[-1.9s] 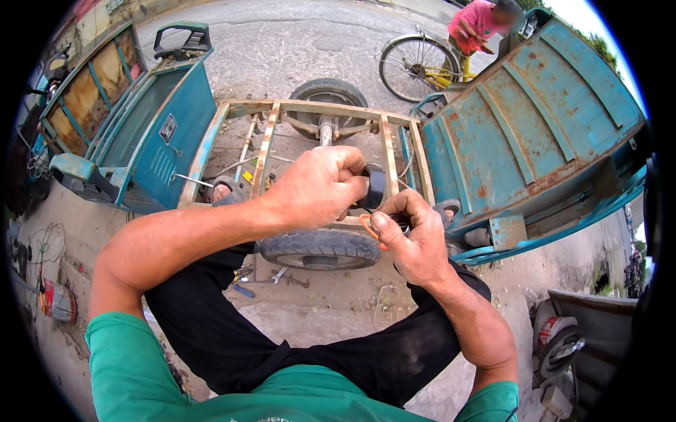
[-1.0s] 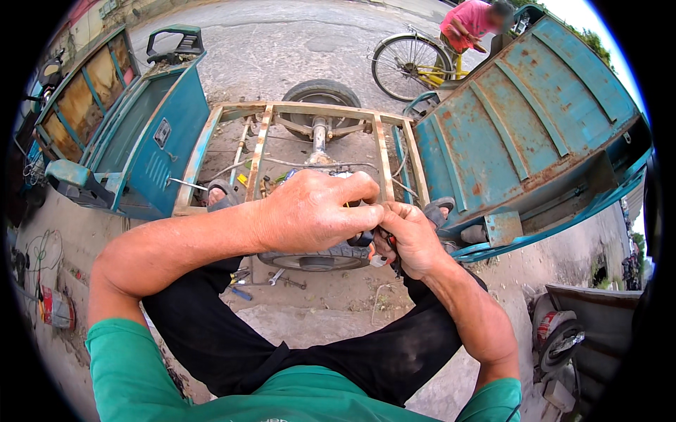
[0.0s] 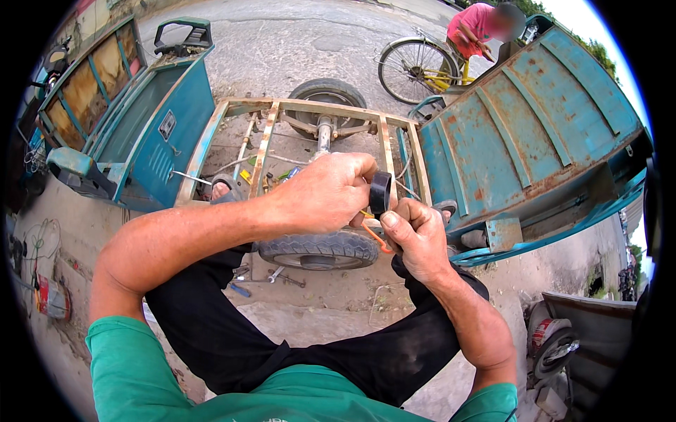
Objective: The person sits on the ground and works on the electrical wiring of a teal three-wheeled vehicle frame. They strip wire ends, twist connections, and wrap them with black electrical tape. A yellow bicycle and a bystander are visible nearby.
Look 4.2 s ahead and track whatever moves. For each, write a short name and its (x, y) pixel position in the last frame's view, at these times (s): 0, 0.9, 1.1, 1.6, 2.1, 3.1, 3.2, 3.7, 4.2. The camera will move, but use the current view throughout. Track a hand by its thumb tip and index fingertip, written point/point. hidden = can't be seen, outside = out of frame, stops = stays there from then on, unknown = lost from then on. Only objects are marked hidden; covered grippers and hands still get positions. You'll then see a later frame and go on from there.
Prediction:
black electrical tape roll: (380, 192) (371, 258) (375, 239) (381, 192) (361, 236) (386, 188) (386, 188) (370, 194) (362, 191)
orange, yellow and black wire bundle: (380, 233) (390, 248) (388, 242) (402, 228) (392, 254) (377, 212) (374, 214) (389, 230) (387, 217)
left hand: (372, 192)/(374, 184) (369, 235)/(383, 228) (359, 224)/(383, 213) (373, 187)/(368, 193) (351, 225)/(383, 220) (375, 183)/(370, 186) (374, 187)/(368, 189) (355, 195)/(350, 190) (354, 184)/(356, 175)
right hand: (383, 214)/(399, 237) (375, 215)/(372, 237) (384, 212)/(376, 219) (376, 225)/(388, 222) (373, 214)/(374, 236) (381, 218)/(390, 226) (379, 218)/(388, 229) (370, 228)/(387, 218) (372, 215)/(380, 200)

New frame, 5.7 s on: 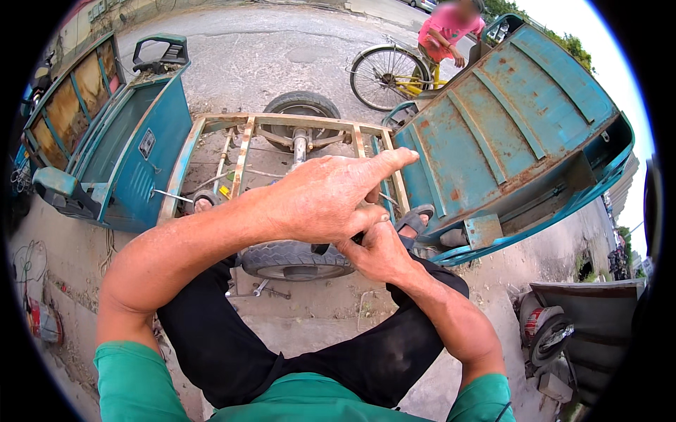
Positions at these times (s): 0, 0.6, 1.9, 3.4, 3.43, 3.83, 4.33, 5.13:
black electrical tape roll: (320, 248) (315, 262) (314, 281) (314, 281) (314, 277) (319, 247) (333, 247) (331, 208)
orange, yellow and black wire bundle: hidden (332, 250) (333, 260) (334, 261) (333, 259) (342, 235) (364, 261) (353, 231)
left hand: (366, 210)/(399, 155) (303, 205)/(307, 188) (309, 219)/(314, 198) (301, 219)/(305, 207) (301, 217)/(306, 205) (307, 222)/(330, 198) (327, 239)/(361, 239) (324, 205)/(333, 194)
right hand: (336, 239)/(340, 233) (329, 257)/(329, 245) (324, 275)/(324, 263) (324, 274)/(323, 263) (325, 273)/(323, 261) (334, 241)/(335, 236) (347, 227)/(339, 233) (329, 228)/(341, 239)

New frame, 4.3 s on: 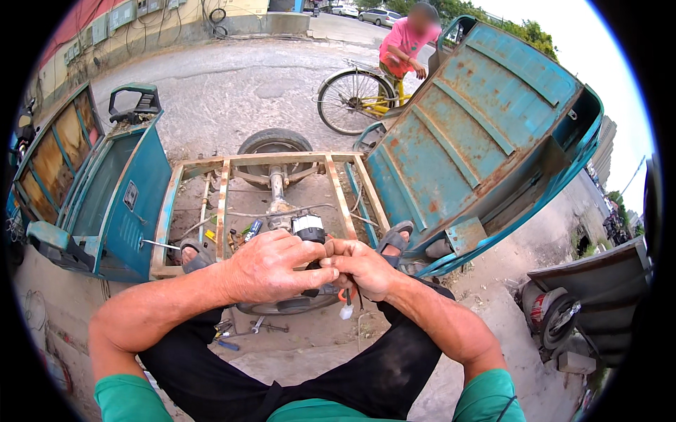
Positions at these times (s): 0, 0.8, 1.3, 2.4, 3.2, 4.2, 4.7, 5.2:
black electrical tape roll: (312, 281) (306, 245) (307, 261) (305, 245) (312, 261) (310, 238) (314, 277) (313, 281)
orange, yellow and black wire bundle: (344, 289) (329, 263) (340, 284) (344, 282) (342, 287) (339, 259) (342, 287) (341, 291)
left hand: (305, 274)/(335, 270) (299, 243)/(306, 231) (296, 259)/(321, 230) (312, 234)/(309, 236) (295, 260)/(323, 237) (307, 239)/(313, 232) (299, 261)/(323, 253) (311, 265)/(336, 254)
right hand: (324, 260)/(318, 266) (306, 264)/(319, 272) (317, 249)/(325, 270) (325, 240)/(325, 263) (324, 242)/(329, 264) (315, 260)/(340, 276) (323, 251)/(333, 270) (323, 251)/(332, 271)

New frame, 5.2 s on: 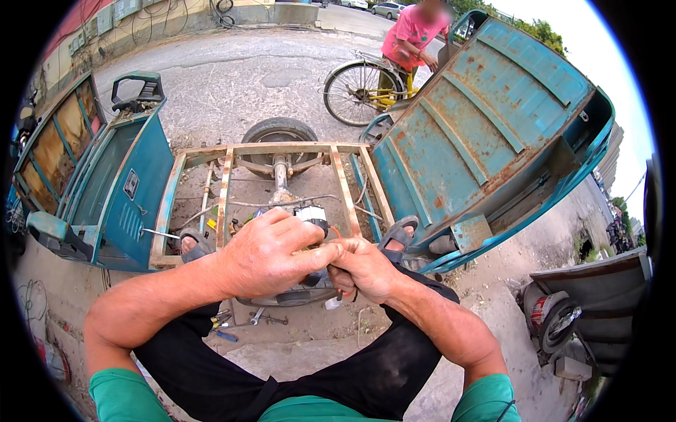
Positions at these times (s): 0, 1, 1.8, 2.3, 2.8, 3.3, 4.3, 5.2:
black electrical tape roll: (312, 277) (305, 237) (305, 280) (318, 231) (305, 251) (321, 282) (316, 243) (314, 276)
orange, yellow and black wire bundle: (341, 288) (343, 258) (336, 281) (325, 262) (331, 270) (341, 287) (329, 273) (343, 285)
left hand: (311, 260)/(337, 249) (309, 234)/(311, 228) (318, 266)/(329, 253) (317, 233)/(316, 239) (306, 248)/(322, 222) (316, 264)/(338, 255) (310, 240)/(319, 209) (307, 276)/(325, 271)

